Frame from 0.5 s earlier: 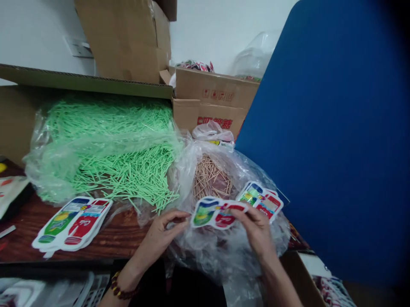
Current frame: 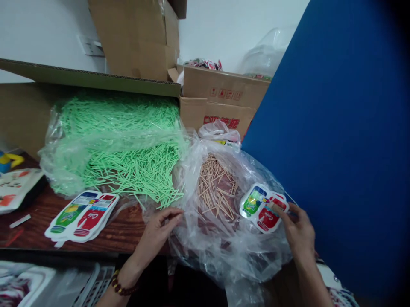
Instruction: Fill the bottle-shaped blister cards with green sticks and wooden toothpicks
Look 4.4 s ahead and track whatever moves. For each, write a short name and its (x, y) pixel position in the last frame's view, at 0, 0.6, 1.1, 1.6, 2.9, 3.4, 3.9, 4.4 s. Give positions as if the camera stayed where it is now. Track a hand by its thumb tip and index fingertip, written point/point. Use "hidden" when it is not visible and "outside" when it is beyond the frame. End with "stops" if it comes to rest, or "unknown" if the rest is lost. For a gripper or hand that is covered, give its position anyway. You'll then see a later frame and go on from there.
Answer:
bottle-shaped green and red blister card: (83, 214) (83, 214) (83, 214) (82, 215) (66, 214) (88, 215) (127, 238) (130, 241)
left hand: (181, 218)/(184, 215) (149, 219)/(153, 215) (78, 210)/(75, 203) (75, 206)/(70, 203) (70, 201)/(67, 200) (86, 207)/(89, 202) (124, 223)/(131, 222) (127, 228)/(133, 227)
right hand: (275, 208)/(284, 203) (208, 198)/(205, 201) (159, 187)/(162, 186) (154, 188)/(159, 184) unknown

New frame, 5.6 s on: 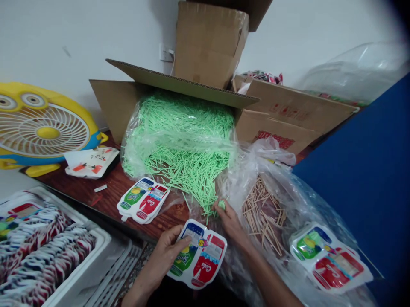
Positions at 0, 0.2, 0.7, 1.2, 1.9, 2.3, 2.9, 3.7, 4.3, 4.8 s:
bottle-shaped green and red blister card: (197, 254) (200, 265) (215, 269) (222, 278) (223, 259) (221, 249) (207, 238) (210, 235) (214, 231) (220, 233)
small bunch of green sticks: (222, 205) (231, 201) (233, 210) (233, 219) (227, 222) (222, 222) (202, 225) (205, 221) (208, 217) (211, 218)
left hand: (194, 236)/(195, 239) (196, 239)/(198, 240) (210, 238)/(207, 245) (216, 241)/(215, 250) (216, 228)/(217, 232) (213, 227)/(214, 231) (197, 219)/(199, 224) (202, 213)/(205, 221) (212, 224)/(213, 217) (214, 225)/(216, 220)
right hand: (219, 203)/(216, 206) (225, 200)/(222, 203) (236, 203)/(235, 201) (235, 212)/(230, 211) (234, 208)/(223, 206) (227, 209)/(226, 213) (223, 195)/(217, 187) (217, 216)/(208, 206) (221, 217)/(215, 210) (221, 217)/(220, 220)

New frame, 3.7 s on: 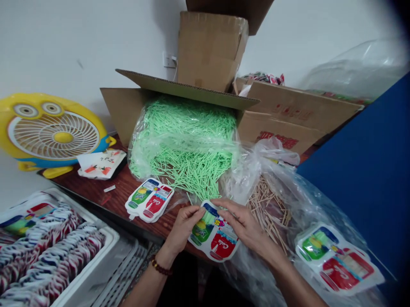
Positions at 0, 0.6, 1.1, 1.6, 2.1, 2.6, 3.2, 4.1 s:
bottle-shaped green and red blister card: (214, 231) (218, 228) (225, 231) (223, 233) (225, 235) (224, 237) (224, 242) (228, 249)
small bunch of green sticks: (208, 218) (212, 214) (214, 216) (213, 217) (213, 217) (212, 217) (214, 222) (216, 227)
left hand: (206, 210)/(208, 218) (215, 221)/(217, 214) (218, 222)/(220, 218) (218, 223)/(218, 223) (219, 226)/(218, 220) (217, 227)/(216, 220) (218, 228)/(218, 224) (220, 234)/(220, 229)
right hand: (221, 213)/(211, 204) (225, 215)/(219, 208) (224, 215)/(224, 218) (222, 220)/(221, 220) (222, 220)/(222, 219) (224, 212)/(224, 216) (221, 215)/(224, 219) (219, 219)/(222, 225)

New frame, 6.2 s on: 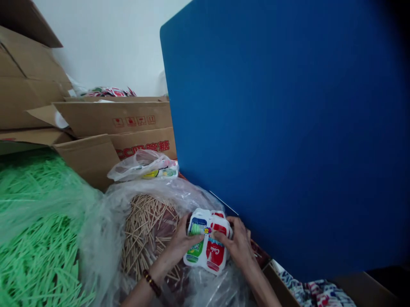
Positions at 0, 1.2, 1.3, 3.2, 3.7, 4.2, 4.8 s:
stack of filled blister cards: (209, 241) (210, 257) (214, 254) hidden hidden hidden hidden
left hand: (204, 234)/(199, 214) (206, 270)/(196, 242) (206, 266)/(196, 240) unknown
right hand: (218, 232)/(224, 222) (215, 268)/(216, 246) (217, 262)/(220, 240) unknown

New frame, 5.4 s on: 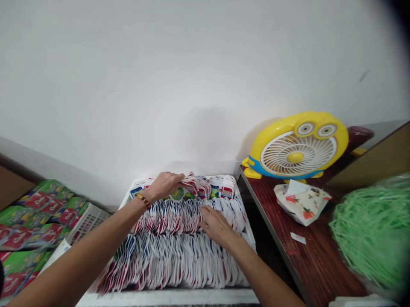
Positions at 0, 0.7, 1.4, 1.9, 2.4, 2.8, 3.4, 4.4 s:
stack of filled blister cards: (186, 186) (173, 177) (169, 185) (171, 184) (176, 186) (175, 190) stops
left hand: (185, 184)/(183, 183) (172, 173)/(174, 172) (175, 181)/(173, 183) (178, 178)/(175, 177) (180, 179)/(178, 179) (178, 183)/(176, 184) (178, 189)/(178, 184) (166, 193)/(173, 187)
right hand: (202, 222)/(197, 211) (195, 223)/(193, 206) (196, 223)/(194, 205) (189, 214)/(187, 205) (164, 216)/(168, 199) (167, 223)/(169, 207) (167, 222)/(171, 207) (169, 223)/(173, 207)

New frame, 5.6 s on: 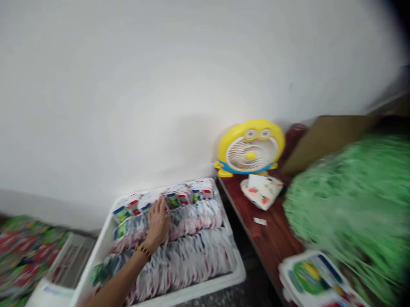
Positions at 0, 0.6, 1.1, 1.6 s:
left hand: (168, 213)/(165, 198) (324, 286)/(325, 268) unknown

